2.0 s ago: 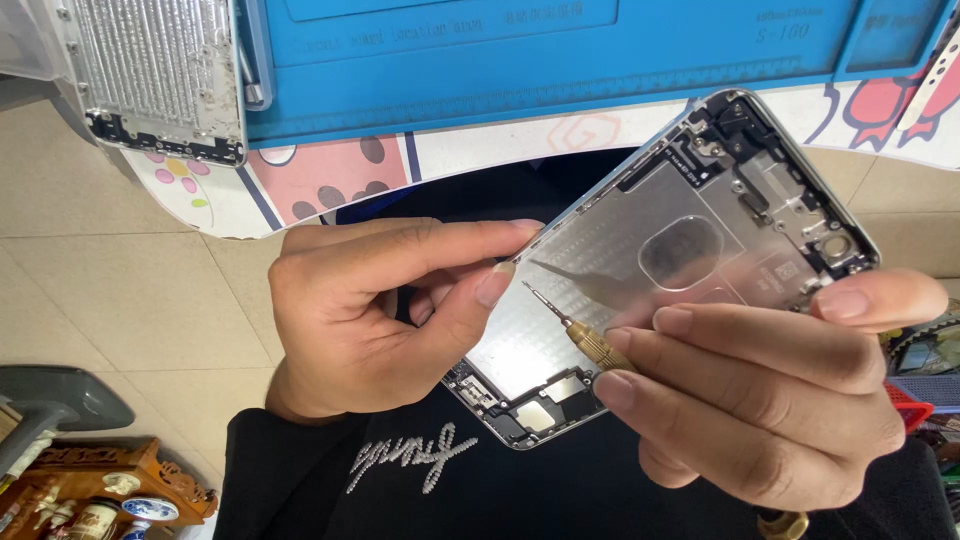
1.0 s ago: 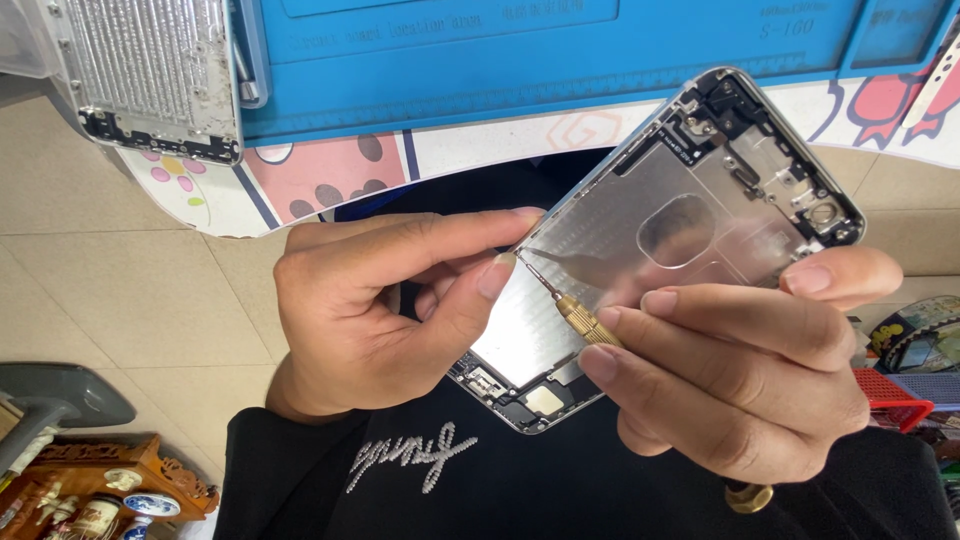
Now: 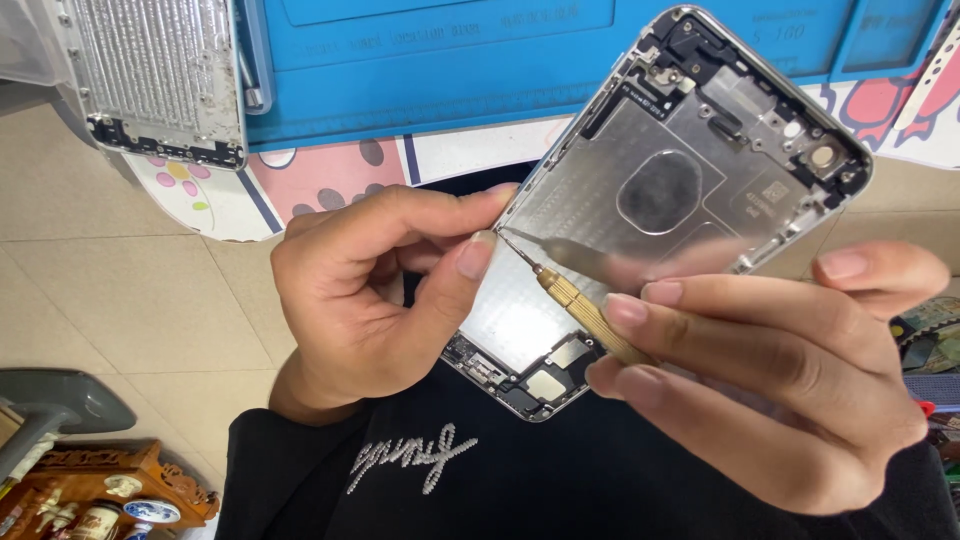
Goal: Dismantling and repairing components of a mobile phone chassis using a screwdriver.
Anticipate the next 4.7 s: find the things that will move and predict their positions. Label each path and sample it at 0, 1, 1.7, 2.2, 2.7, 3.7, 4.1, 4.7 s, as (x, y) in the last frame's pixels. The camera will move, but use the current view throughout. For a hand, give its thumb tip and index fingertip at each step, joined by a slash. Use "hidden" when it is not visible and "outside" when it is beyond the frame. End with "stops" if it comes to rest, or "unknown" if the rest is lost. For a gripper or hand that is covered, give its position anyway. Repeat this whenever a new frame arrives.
silver phone chassis with black components: (642, 218) (627, 208) (621, 205) (617, 202) (503, 138) (511, 79) (516, 95) (530, 90)
gold precision screwdriver: (618, 339) (612, 312) (603, 312) (597, 310) (699, 285) outside outside outside
left hand: (481, 234)/(485, 209) (468, 251)/(469, 221) (469, 243)/(469, 217) (466, 248)/(465, 215) (407, 177)/(398, 141) (540, 222)/(398, 51) (495, 212)/(424, 67) (493, 190)/(446, 103)
right hand: (605, 374)/(635, 376) (605, 324)/(671, 316) (596, 340)/(641, 320) (586, 314)/(625, 312) (681, 324)/(740, 262) outside/(953, 221) (860, 37)/(879, 23) outside

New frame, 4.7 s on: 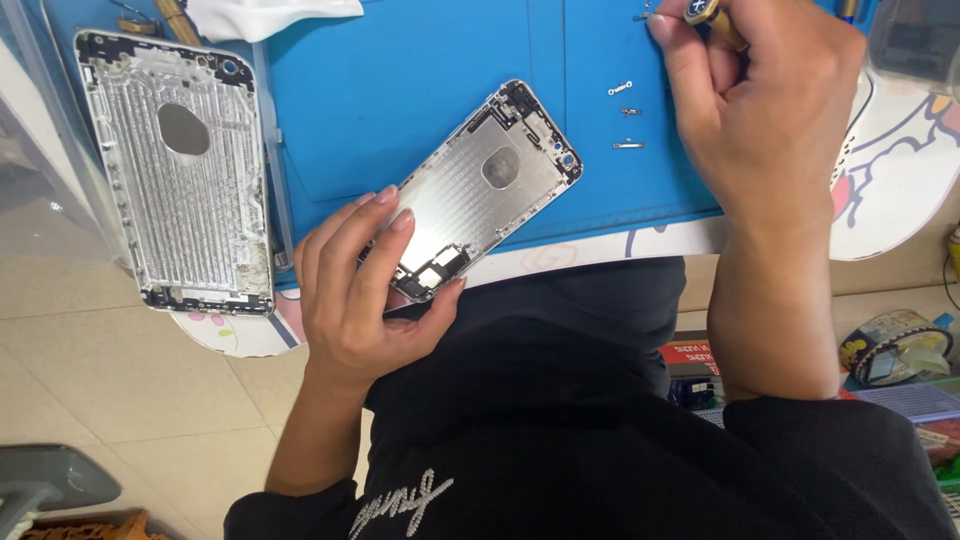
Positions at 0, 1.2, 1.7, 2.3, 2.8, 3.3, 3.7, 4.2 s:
silver phone chassis with black components: (474, 192) (465, 231) (459, 222) (465, 217) (465, 212) stops
gold precision screwdriver: (717, 24) (711, 29) (679, 35) (671, 48) (690, 47) (676, 40) (680, 48) (713, 58)
small metal bracket: (642, 15) (657, 19) (631, 34) (627, 44) (628, 36) (623, 33) (622, 36) (649, 65)
left hand: (452, 268)/(404, 217) (436, 304)/(368, 267) (428, 300)/(363, 256) (431, 298)/(369, 249) (419, 294)/(364, 249) stops
right hand: (685, 42)/(686, 24) (668, 32)/(689, 32) (654, 43)/(673, 39) (647, 53)/(660, 34) (647, 39)/(665, 35) (653, 45)/(674, 37) (641, 50)/(654, 42) (668, 62)/(683, 68)

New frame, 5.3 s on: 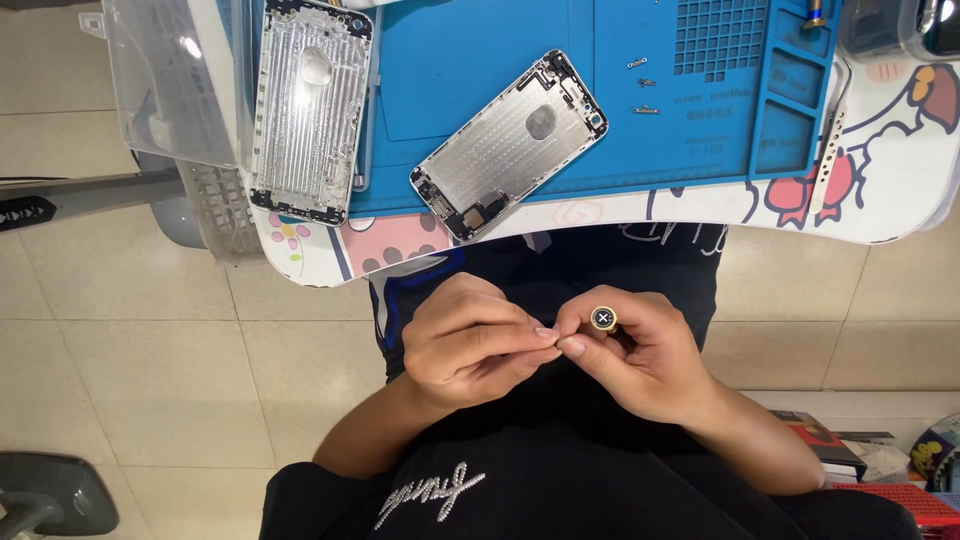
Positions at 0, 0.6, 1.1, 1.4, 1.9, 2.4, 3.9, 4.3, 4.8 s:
silver phone chassis with black components: (509, 147) (509, 147) (509, 147) (509, 147) (527, 202) (577, 290) (550, 332) stops
gold precision screwdriver: (606, 322) (597, 300) (599, 292) (631, 261) (674, 242) (733, 264) (548, 308) (546, 311) (596, 308)
small metal bracket: (558, 342) (560, 315) (556, 308) (581, 281) (621, 252) (668, 261) hidden hidden hidden
left hand: (563, 352)/(544, 333) (564, 322)/(553, 303) (560, 315)/(546, 286) (541, 255)/(479, 125) (513, 275)/(464, 135) (550, 380)/(541, 228) (508, 267)/(587, 258) (509, 269)/(583, 255) (505, 264)/(592, 259)
right hand: (565, 340)/(565, 338) (567, 311)/(566, 310) (565, 310)/(567, 306) (597, 275)/(596, 271) (637, 246)/(641, 246) (686, 257)/(698, 251) (570, 317)/(559, 288) (573, 311)/(567, 297) (593, 314)/(587, 287)

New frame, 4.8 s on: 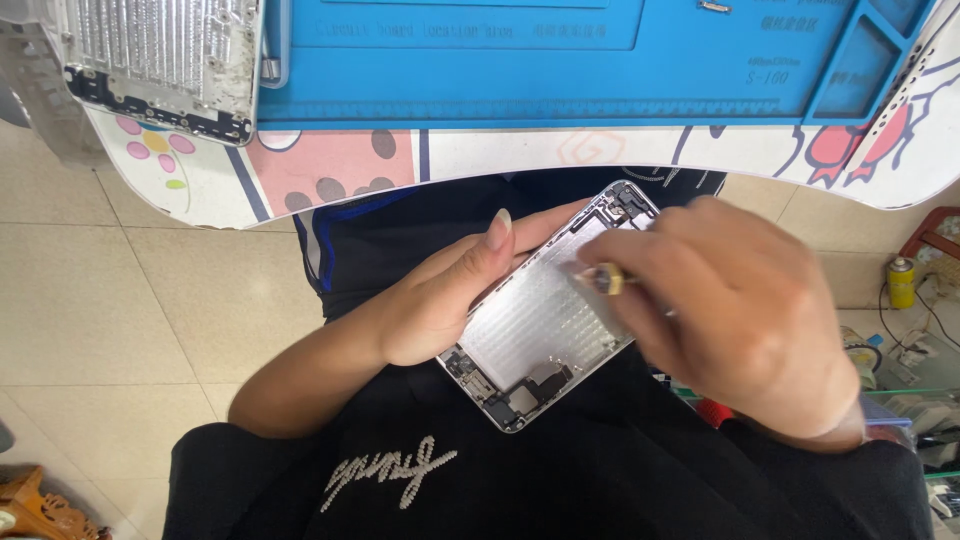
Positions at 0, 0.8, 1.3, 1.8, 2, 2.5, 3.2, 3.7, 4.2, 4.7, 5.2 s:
silver phone chassis with black components: (552, 306) (628, 313) (657, 301) (672, 286) (673, 282) (633, 269) (573, 161) (565, 149) (554, 155) (559, 146) (562, 145)
gold precision screwdriver: (612, 279) (792, 197) (832, 197) (839, 178) (843, 171) (871, 132) outside outside outside outside outside
small metal bracket: hidden hidden (593, 251) (601, 237) (597, 235) (582, 209) hidden hidden hidden hidden hidden
left hand: (500, 219)/(605, 209) (558, 228)/(622, 228) (580, 270)/(616, 229) (582, 247)/(615, 219) (576, 239)/(613, 219) (564, 221)/(588, 205) (515, 123)/(539, 106) (498, 121)/(525, 106) (492, 125)/(521, 105) (494, 115)/(521, 95) (497, 111)/(524, 95)
right hand: (603, 284)/(604, 253) (804, 342)/(719, 215) (788, 316)/(755, 211) (806, 349)/(760, 201) (806, 357)/(764, 193) outside/(790, 141) outside outside outside outside outside

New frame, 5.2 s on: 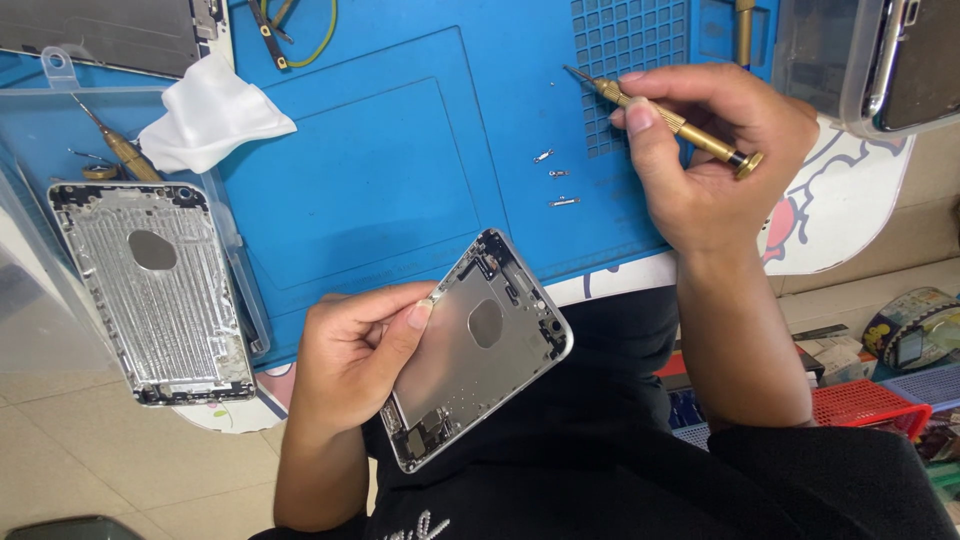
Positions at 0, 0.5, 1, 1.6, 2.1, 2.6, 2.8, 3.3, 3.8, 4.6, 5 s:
silver phone chassis with black components: (468, 349) (467, 349) (468, 348) (472, 341) (480, 349) (490, 351) (492, 350) (491, 345) (492, 335) (492, 337) (512, 384)
gold precision screwdriver: (670, 121) (665, 122) (667, 124) (651, 139) (605, 179) (558, 221) (596, 161) (653, 115) (597, 118) (621, 107) (630, 415)
left hand: (421, 312)/(442, 285) (422, 310)/(440, 285) (421, 309)/(442, 285) (423, 306)/(442, 281) (426, 318)/(449, 293) (437, 323)/(461, 294) (440, 324)/(462, 292) (435, 315)/(454, 286) (433, 304)/(452, 280) (433, 306)/(453, 281) (467, 355)/(479, 320)
right hand: (641, 99)/(640, 89) (636, 105)/(636, 97) (635, 105)/(637, 97) (627, 126)/(619, 115) (523, 227)/(481, 182) (565, 225)/(523, 156) (588, 201)/(574, 166) (614, 105)/(609, 104) (563, 115)/(557, 112) (597, 114)/(582, 108) (576, 399)/(583, 390)

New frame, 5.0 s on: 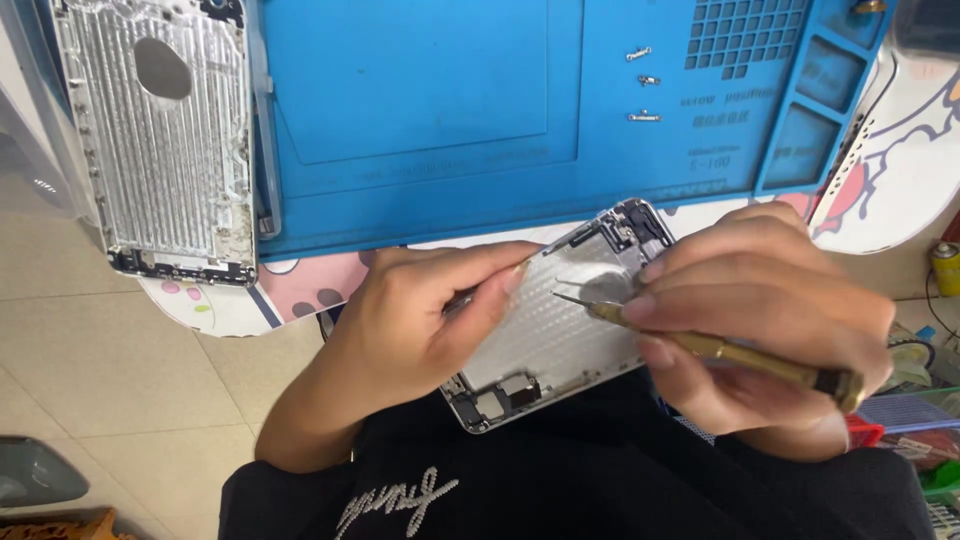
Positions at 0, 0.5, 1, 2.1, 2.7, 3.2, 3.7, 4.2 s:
silver phone chassis with black components: (558, 315) (580, 421) (584, 428) (589, 416) (591, 412) (593, 408) stops
gold precision screwdriver: (705, 345) (711, 459) (713, 465) (719, 430) (717, 422) (718, 416) stops
left hand: (513, 278)/(531, 243) (541, 387)/(564, 345) (542, 396)/(569, 353) (542, 388)/(567, 341) (548, 391)/(571, 342) stops
right hand: (639, 327)/(652, 315) (645, 450)/(651, 424) (641, 454)/(645, 425) (641, 422)/(654, 391) (639, 421)/(655, 378) (636, 425)/(658, 375) stops

